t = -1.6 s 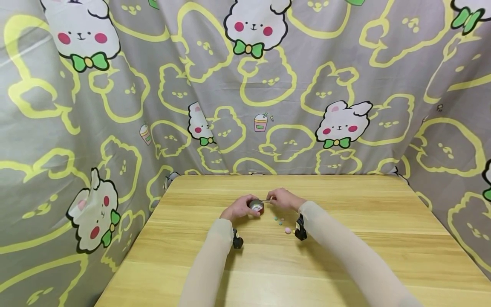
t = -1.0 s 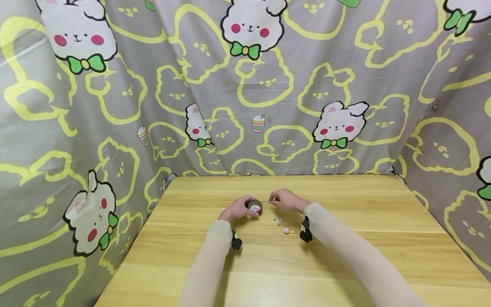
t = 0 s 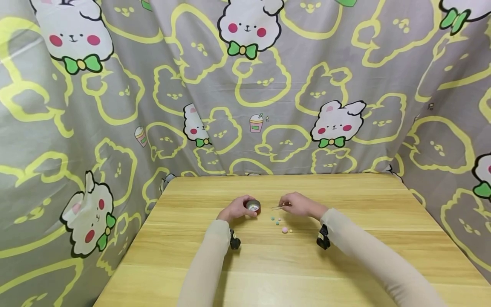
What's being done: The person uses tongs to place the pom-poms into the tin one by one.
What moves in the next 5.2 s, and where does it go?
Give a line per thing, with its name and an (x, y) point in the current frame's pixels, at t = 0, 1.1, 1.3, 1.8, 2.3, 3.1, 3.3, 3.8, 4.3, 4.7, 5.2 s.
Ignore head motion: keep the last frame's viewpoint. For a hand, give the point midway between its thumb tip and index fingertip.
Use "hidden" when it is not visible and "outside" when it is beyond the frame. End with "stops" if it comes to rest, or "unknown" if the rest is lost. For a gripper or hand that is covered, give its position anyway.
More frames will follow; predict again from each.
metal tongs: (278, 206) (294, 221) (296, 222) (298, 226) (298, 226) (299, 227) (301, 225) (301, 217) (291, 209) (279, 202) (267, 201)
small yellow pom-pom: (291, 230) (291, 230) (291, 230) (291, 230) (291, 230) (291, 230) (293, 229) (293, 219) (283, 210) (271, 204) (260, 202)
right hand: (281, 209) (297, 223) (298, 225) (299, 229) (300, 230) (301, 229) (302, 227) (301, 220) (292, 211) (280, 204) (269, 203)

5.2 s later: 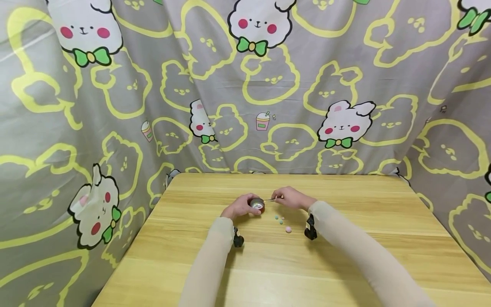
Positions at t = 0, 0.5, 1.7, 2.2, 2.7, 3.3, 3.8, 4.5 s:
metal tongs: (272, 200) (270, 200) (279, 202) (289, 210) (294, 219) (297, 223) stops
right hand: (274, 202) (270, 202) (280, 205) (290, 214) (297, 221) (299, 227) stops

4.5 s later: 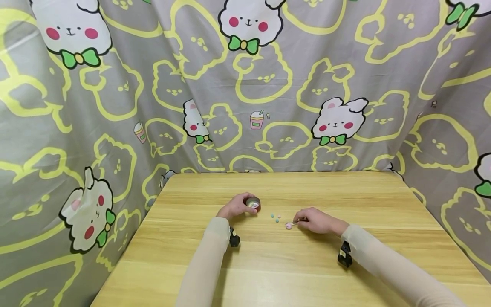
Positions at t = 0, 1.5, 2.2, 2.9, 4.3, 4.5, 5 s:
metal tongs: (295, 223) (299, 210) (282, 197) (267, 198) (267, 199) (269, 199) (281, 199)
large pink pom-pom: (288, 226) (290, 213) (274, 199) (259, 200) hidden hidden hidden
right hand: (296, 226) (299, 214) (281, 199) (267, 200) (268, 201) (271, 201) (283, 202)

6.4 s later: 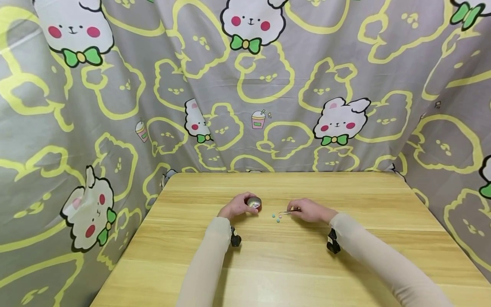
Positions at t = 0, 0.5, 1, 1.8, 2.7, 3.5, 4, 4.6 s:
metal tongs: (288, 211) (288, 214) (289, 214) (290, 213) (287, 203) (270, 200) (265, 201) (263, 199)
small pink pom-pom: (280, 216) (280, 216) (281, 216) (282, 215) (278, 204) (262, 201) (257, 202) hidden
right hand: (290, 215) (289, 217) (291, 217) (292, 216) (288, 205) (272, 202) (266, 202) (264, 202)

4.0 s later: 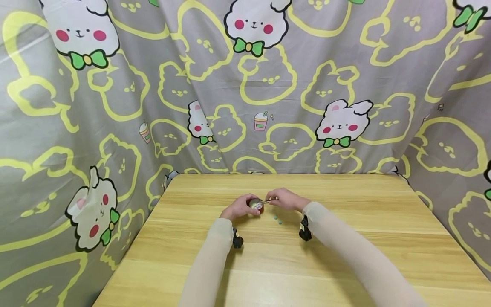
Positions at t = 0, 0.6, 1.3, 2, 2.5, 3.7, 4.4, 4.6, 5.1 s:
metal tongs: (267, 202) (265, 201) (272, 201) (283, 206) (287, 214) (289, 220) (292, 219) stops
right hand: (268, 204) (266, 203) (273, 203) (286, 209) (290, 217) (290, 223) (292, 223) stops

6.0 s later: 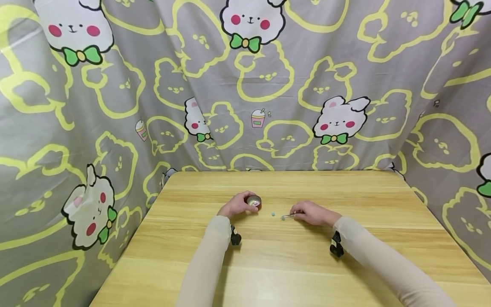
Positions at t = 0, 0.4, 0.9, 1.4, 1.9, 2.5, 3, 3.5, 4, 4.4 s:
metal tongs: (292, 215) (289, 210) (292, 214) (292, 214) (292, 213) (287, 205) (278, 199) (267, 197) stops
green pom-pom: (283, 217) (283, 219) (283, 219) (283, 218) (283, 215) (278, 207) (269, 201) (258, 198) (254, 200) (255, 201)
right hand: (293, 218) (291, 214) (295, 217) (295, 218) (295, 216) (291, 207) (280, 201) (269, 199) (265, 201) (265, 200)

